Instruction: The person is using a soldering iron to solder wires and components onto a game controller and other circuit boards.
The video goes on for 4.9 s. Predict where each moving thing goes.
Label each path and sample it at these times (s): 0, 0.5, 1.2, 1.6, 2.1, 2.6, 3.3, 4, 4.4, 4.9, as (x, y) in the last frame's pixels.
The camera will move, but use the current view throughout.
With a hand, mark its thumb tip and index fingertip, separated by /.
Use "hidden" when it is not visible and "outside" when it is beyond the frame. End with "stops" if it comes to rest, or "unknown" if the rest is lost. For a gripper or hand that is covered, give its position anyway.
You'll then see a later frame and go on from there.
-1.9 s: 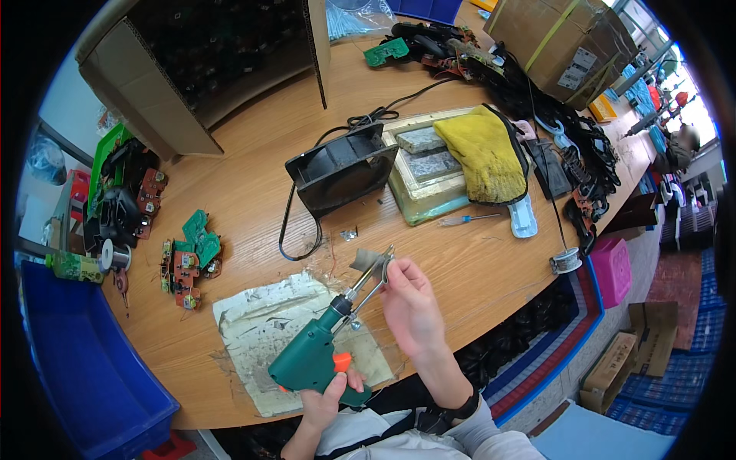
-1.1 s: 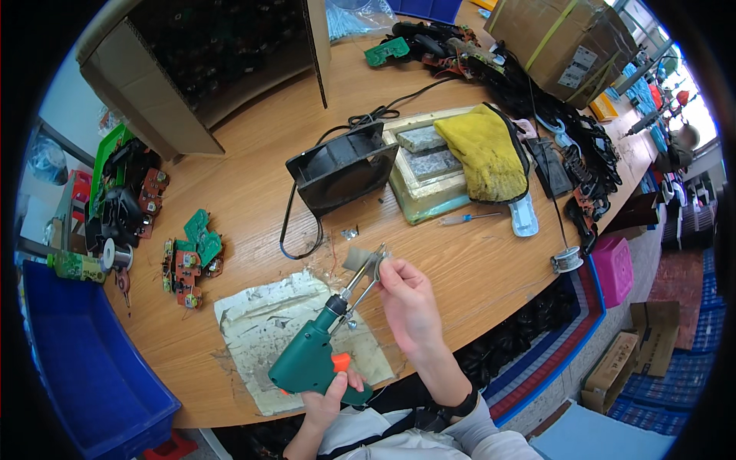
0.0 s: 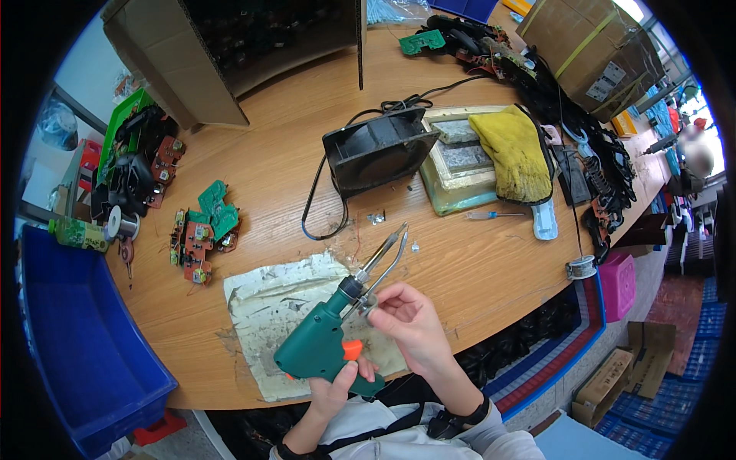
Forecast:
grey sandpaper strip: (367, 302) (403, 253) (392, 254) (389, 254) (407, 258) (411, 254) (376, 305) (368, 314) stops
small silver screw: (365, 310) (372, 314) (368, 314) (364, 314) (376, 318) (379, 314) (370, 313) stops
right hand: (372, 318)/(376, 301) (423, 263)/(413, 254) (405, 267)/(400, 257) (406, 266)/(401, 259) (418, 271)/(418, 263) (421, 269)/(425, 262) (388, 311)/(383, 301) (376, 322)/(372, 304) (377, 319)/(372, 306) (377, 322)/(367, 310)

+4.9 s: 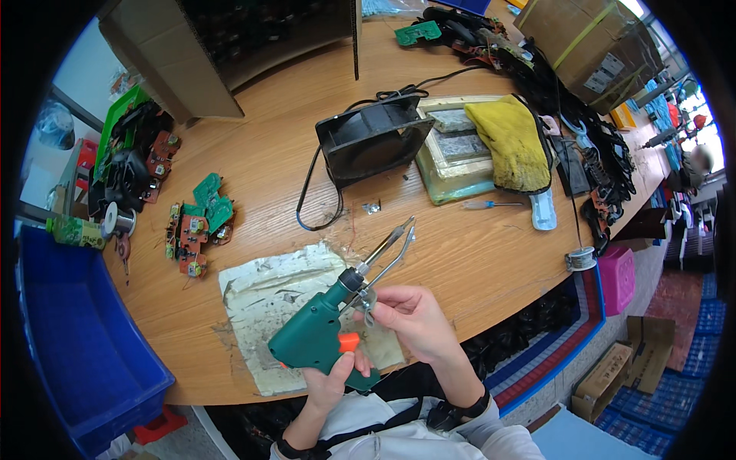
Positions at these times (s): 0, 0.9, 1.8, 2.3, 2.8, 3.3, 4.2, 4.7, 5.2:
green soldering gun: (311, 332) (304, 332) (293, 321) (292, 321) (295, 324) (295, 321) (296, 321) (299, 322) (291, 320)
grey sandpaper strip: (366, 300) (365, 299) (343, 290) (342, 292) (344, 293) (350, 293) (351, 294) (349, 294) (361, 282)
small silver screw: (367, 305) (364, 304) (342, 294) (341, 296) (346, 296) (348, 301) (349, 297) (349, 294) (342, 304)
left hand: (348, 354)/(342, 335) (341, 354)/(343, 337) (315, 351)/(341, 342) (316, 351)/(343, 340) (325, 353)/(346, 339) (320, 351)/(344, 339) (323, 350)/(346, 337) (319, 350)/(346, 339) (314, 346)/(341, 335)
right hand: (372, 313)/(362, 301) (369, 314)/(362, 295) (348, 303)/(346, 288) (348, 305)/(346, 290) (351, 303)/(349, 290) (355, 308)/(351, 288) (353, 300)/(346, 284) (351, 301)/(347, 285) (378, 289)/(376, 277)

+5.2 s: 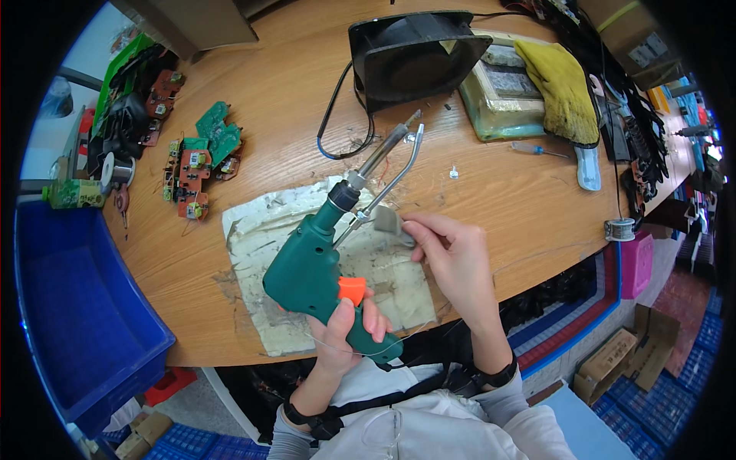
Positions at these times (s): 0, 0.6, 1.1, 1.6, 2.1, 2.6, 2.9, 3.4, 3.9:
green soldering gun: (305, 267) (286, 276) (288, 270) (294, 267) (294, 269) (299, 272) stops
small silver screw: (369, 248) (358, 260) (355, 246) (351, 229) (344, 231) (356, 232) stops
left hand: (332, 300)/(365, 287) (314, 309)/(346, 289) (311, 301)/(346, 285) (317, 304)/(352, 286) (320, 305)/(360, 287) (337, 310)/(363, 287) (341, 309)/(361, 287) (341, 308)/(359, 287) (335, 307)/(364, 286)
right hand: (412, 232)/(409, 218) (358, 282)/(367, 264) (374, 259)/(375, 240) (360, 240)/(360, 214) (352, 245)/(353, 221) (363, 247)/(363, 220) (365, 245)/(362, 224) (366, 241)/(369, 219) (361, 250)/(367, 222)

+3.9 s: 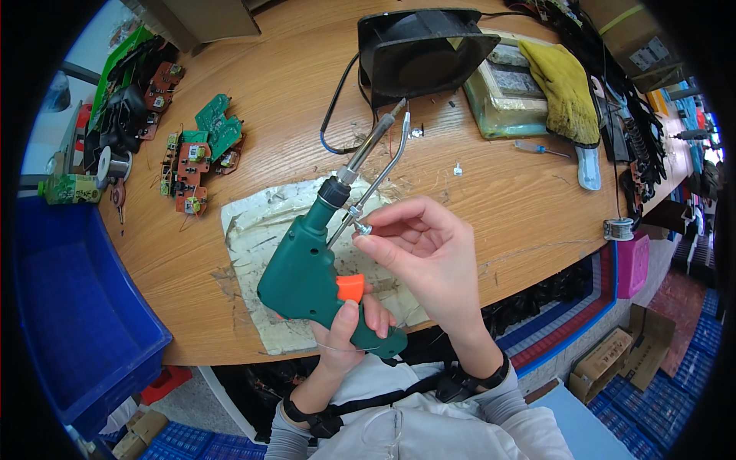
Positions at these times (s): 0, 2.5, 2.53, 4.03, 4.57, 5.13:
green soldering gun: (300, 270) (305, 273) (305, 273) (295, 261) (328, 270) (327, 271)
left hand: (339, 304)/(367, 283) (349, 305)/(369, 282) (349, 305)/(369, 282) (318, 297)/(356, 282) (331, 299)/(382, 288) (336, 303)/(385, 288)

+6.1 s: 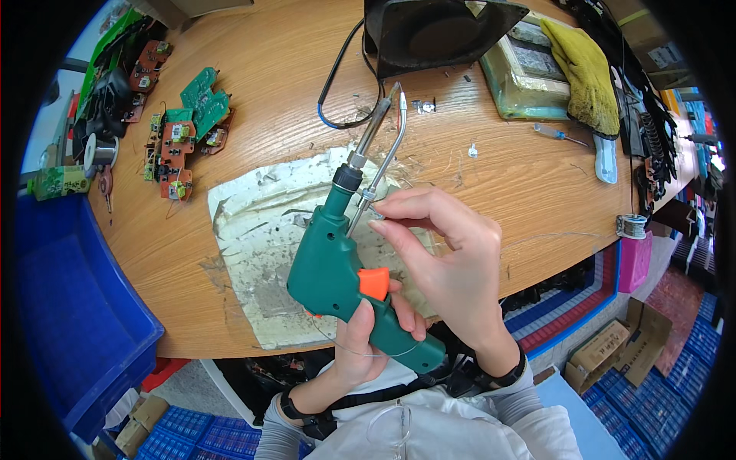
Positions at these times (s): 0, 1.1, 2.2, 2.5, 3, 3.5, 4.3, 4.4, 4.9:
green soldering gun: (325, 263) (329, 267) (328, 267) (327, 267) (325, 269) (331, 290) stops
small silver screw: (375, 208) (381, 214) (378, 212) (378, 212) (378, 210) (386, 222) (395, 225) stops
left hand: (355, 304)/(394, 283) (361, 306)/(396, 284) (366, 306)/(396, 281) (365, 306)/(396, 281) (360, 304)/(400, 279) (395, 320)/(410, 285) (401, 324)/(415, 288) (400, 323)/(418, 295) (400, 320)/(422, 319)
right hand: (390, 225)/(394, 211) (389, 231)/(403, 216) (391, 229)/(398, 218) (391, 220)/(401, 214) (389, 221)/(395, 208) (398, 223)/(395, 212) (402, 236)/(413, 223) (401, 238)/(417, 227) (396, 238)/(405, 212)

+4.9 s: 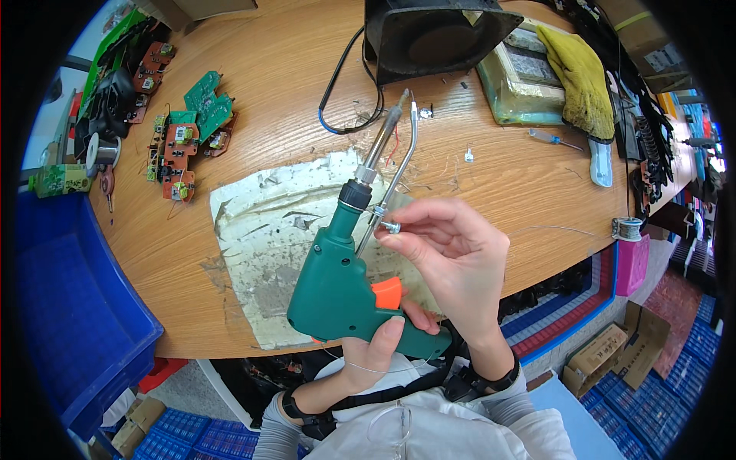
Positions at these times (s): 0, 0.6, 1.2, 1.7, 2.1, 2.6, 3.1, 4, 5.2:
left hand: (396, 319)/(418, 320) (397, 322)/(409, 289) (398, 320)/(415, 302) (397, 322)/(409, 286) (397, 321)/(411, 287) (396, 320)/(407, 288) (395, 318)/(412, 301) (397, 318)/(418, 321) (398, 318)/(408, 288)
right hand: (393, 239)/(402, 214) (405, 235)/(404, 223) (397, 240)/(403, 216) (403, 239)/(401, 219) (406, 240)/(403, 218) (402, 238)/(407, 219) (399, 243)/(410, 229) (402, 241)/(408, 222) (410, 233)/(410, 221)

